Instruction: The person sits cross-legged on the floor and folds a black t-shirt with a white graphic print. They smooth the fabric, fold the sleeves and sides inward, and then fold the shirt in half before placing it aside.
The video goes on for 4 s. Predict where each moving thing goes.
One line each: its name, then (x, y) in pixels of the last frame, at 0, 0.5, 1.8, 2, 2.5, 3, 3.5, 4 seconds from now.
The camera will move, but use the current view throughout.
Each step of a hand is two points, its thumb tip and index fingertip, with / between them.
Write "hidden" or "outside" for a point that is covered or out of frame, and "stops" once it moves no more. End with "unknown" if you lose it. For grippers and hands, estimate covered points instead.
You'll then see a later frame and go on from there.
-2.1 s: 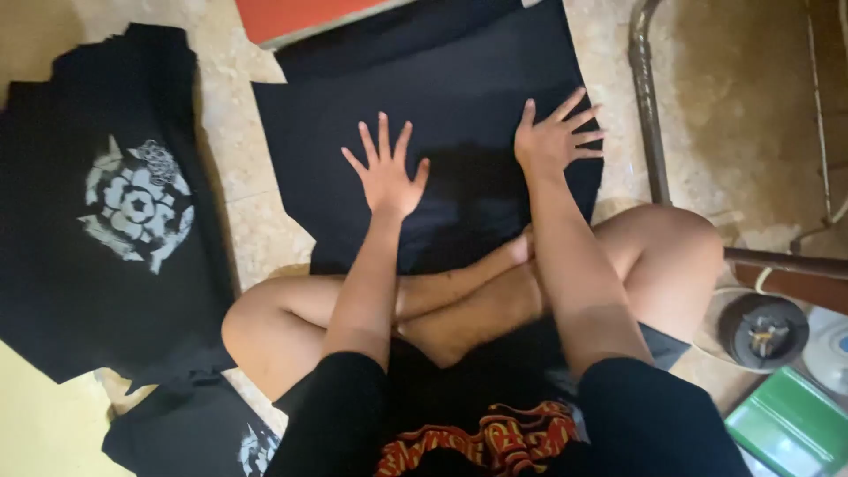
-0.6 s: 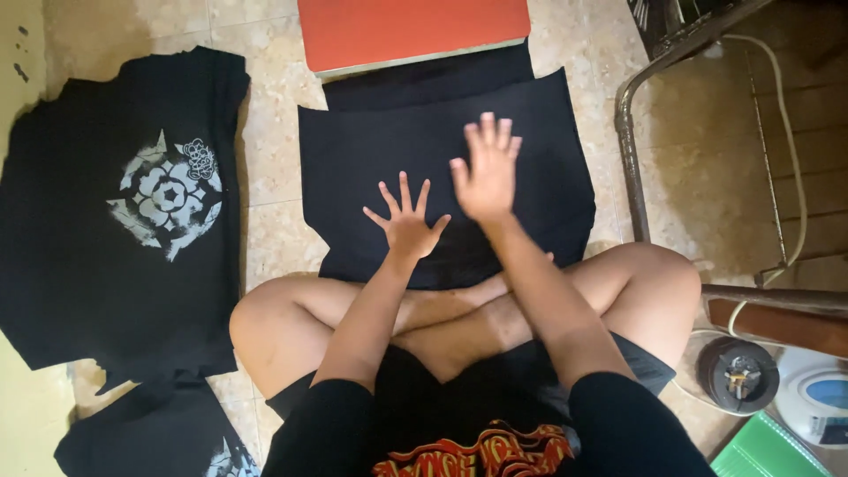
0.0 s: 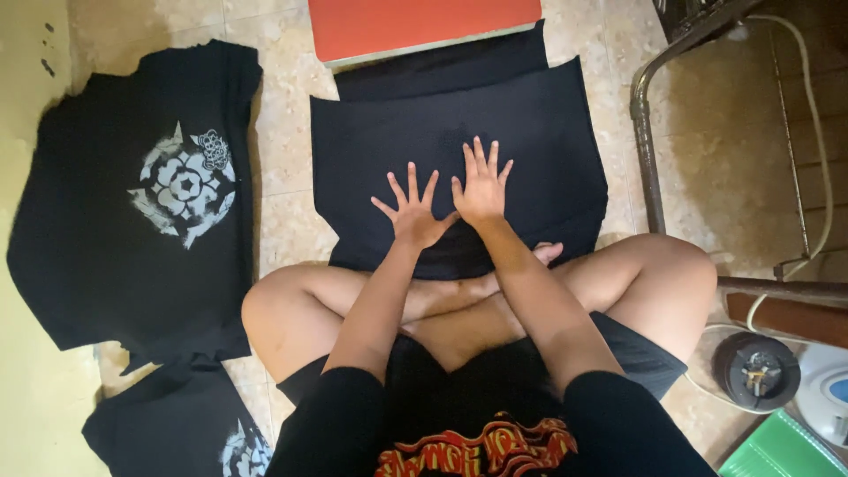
left hand: (458, 215)/(435, 171) (457, 231)/(435, 174) (459, 233)/(434, 176) (457, 233)/(435, 174) (461, 231)/(434, 175) (417, 198)/(395, 166) (419, 188)/(394, 165) (417, 190)/(394, 166)
right hand: (454, 179)/(466, 143) (444, 193)/(461, 160) (436, 207)/(459, 198) (431, 204)/(458, 190) (434, 199)/(450, 193) (409, 170)/(413, 147) (522, 111)/(552, 94) (419, 181)/(421, 152)

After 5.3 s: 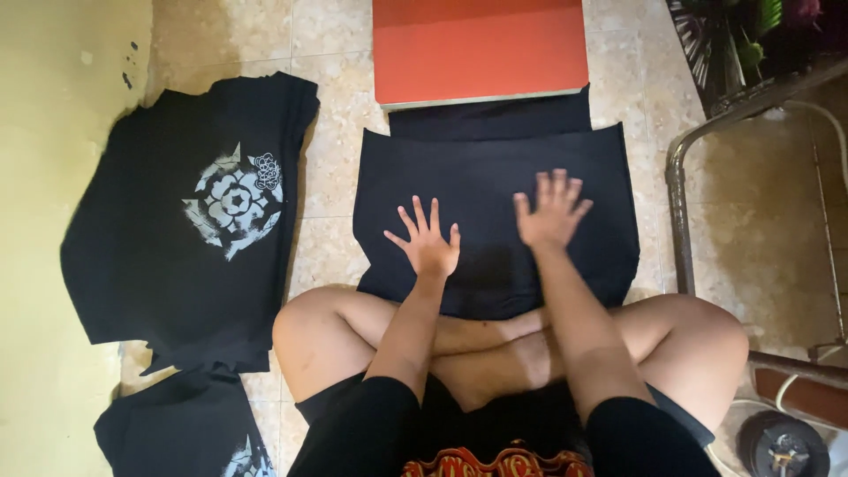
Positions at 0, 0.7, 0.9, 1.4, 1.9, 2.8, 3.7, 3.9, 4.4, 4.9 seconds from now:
right hand: (520, 197)/(542, 174) (534, 192)/(558, 172) (522, 196)/(538, 170) (467, 184)/(483, 160) (445, 182)/(459, 158) (481, 212)/(480, 183) (467, 187)/(483, 162) (459, 201)/(474, 174) (488, 183)/(513, 161) (500, 175)/(519, 154)

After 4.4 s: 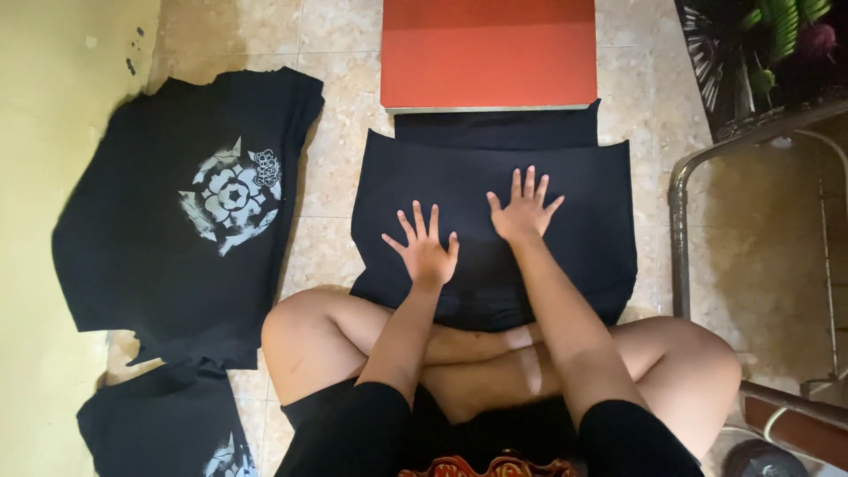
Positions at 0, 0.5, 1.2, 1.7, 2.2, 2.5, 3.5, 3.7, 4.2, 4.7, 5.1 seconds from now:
right hand: (490, 193)/(517, 172) (503, 186)/(523, 165) (530, 198)/(556, 180) (464, 236)/(469, 207) (542, 207)/(566, 187) (467, 234)/(471, 205) (535, 214)/(559, 193) (461, 251)/(467, 221) (519, 217)/(540, 193) (560, 206)/(586, 187) (481, 230)/(490, 200)

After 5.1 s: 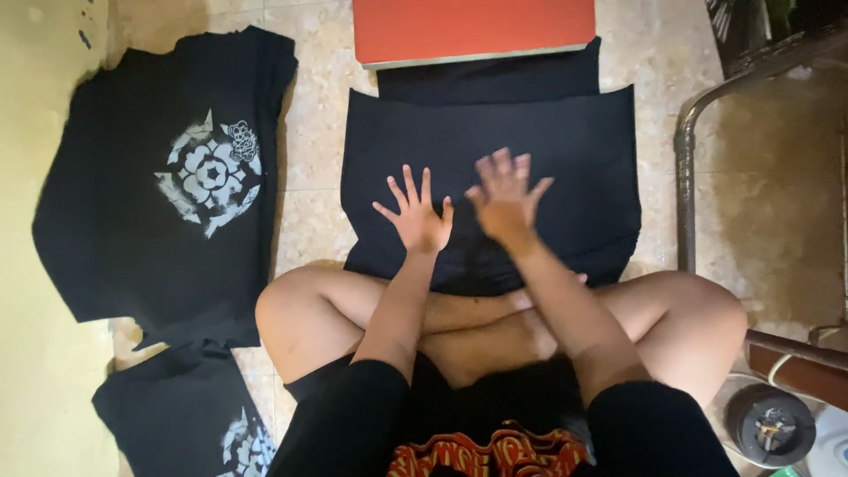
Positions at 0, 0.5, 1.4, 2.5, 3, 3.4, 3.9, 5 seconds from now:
left hand: (448, 200)/(425, 171) (448, 201)/(426, 171) (449, 199)/(428, 170) (448, 204)/(428, 172) (449, 204)/(427, 173) (495, 187)/(509, 161) (425, 139)/(409, 108) (478, 182)/(466, 144)
right hand: (473, 191)/(481, 159) (465, 198)/(479, 166) (569, 139)/(602, 116) (602, 137)/(634, 119) (587, 150)/(618, 129) (494, 187)/(508, 151) (494, 182)/(510, 150) (494, 180)/(510, 149)

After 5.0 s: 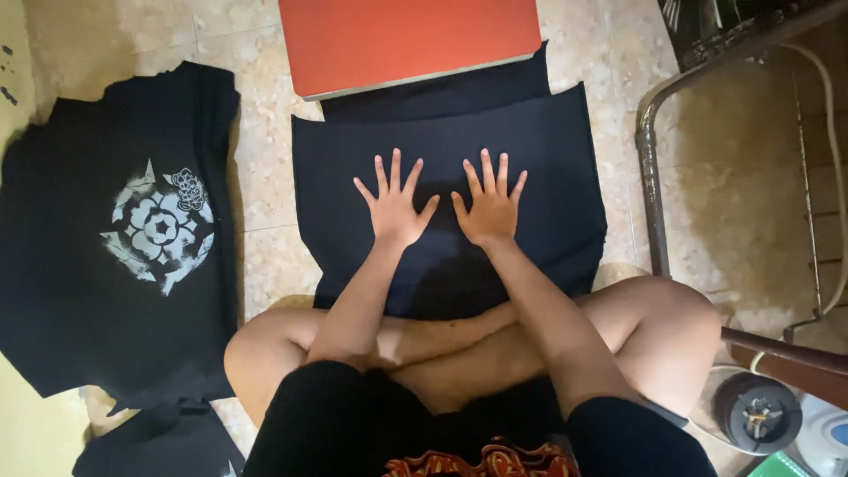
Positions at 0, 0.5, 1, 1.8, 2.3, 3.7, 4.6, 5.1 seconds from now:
left hand: (438, 198)/(421, 160) (437, 198)/(424, 161) (437, 197)/(422, 159) (439, 196)/(423, 159) (438, 194)/(423, 160) (438, 198)/(425, 160) (438, 202)/(424, 162) (327, 177)/(300, 157)
right hand: (454, 194)/(466, 160) (442, 184)/(456, 193) (457, 176)/(470, 182) (447, 169)/(467, 166) (452, 170)/(449, 138) (440, 182)/(454, 146) (439, 177)/(449, 140) (438, 177)/(447, 140)

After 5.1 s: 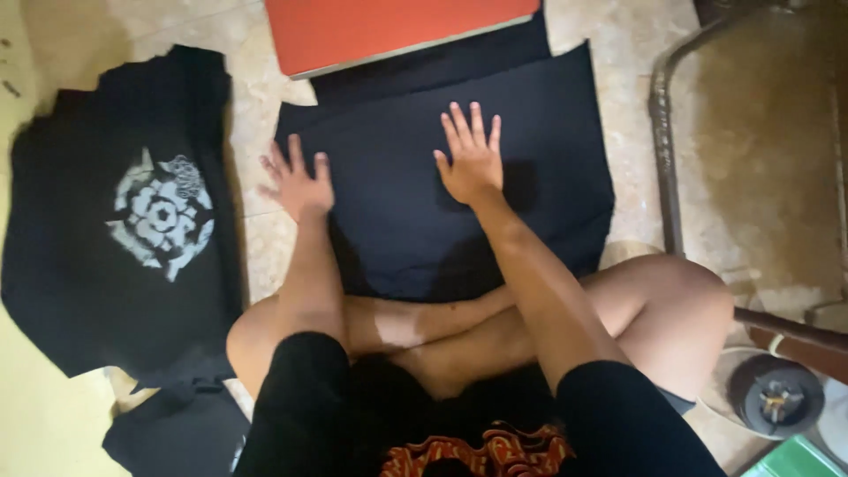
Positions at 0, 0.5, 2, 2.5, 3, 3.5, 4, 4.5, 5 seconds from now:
left hand: (322, 157)/(295, 137) (402, 159)/(392, 124) (426, 177)/(422, 144) (378, 176)/(394, 203) (404, 187)/(418, 210) (412, 177)/(425, 201) (412, 176)/(415, 206) (405, 185)/(411, 210) (406, 182)/(411, 206)
right hand: (436, 153)/(443, 113) (436, 153)/(446, 115) (460, 150)/(479, 116) (461, 153)/(481, 117) (431, 175)/(430, 216) (436, 140)/(439, 179) (487, 119)/(492, 147) (525, 112)/(512, 146) (409, 149)/(407, 177)

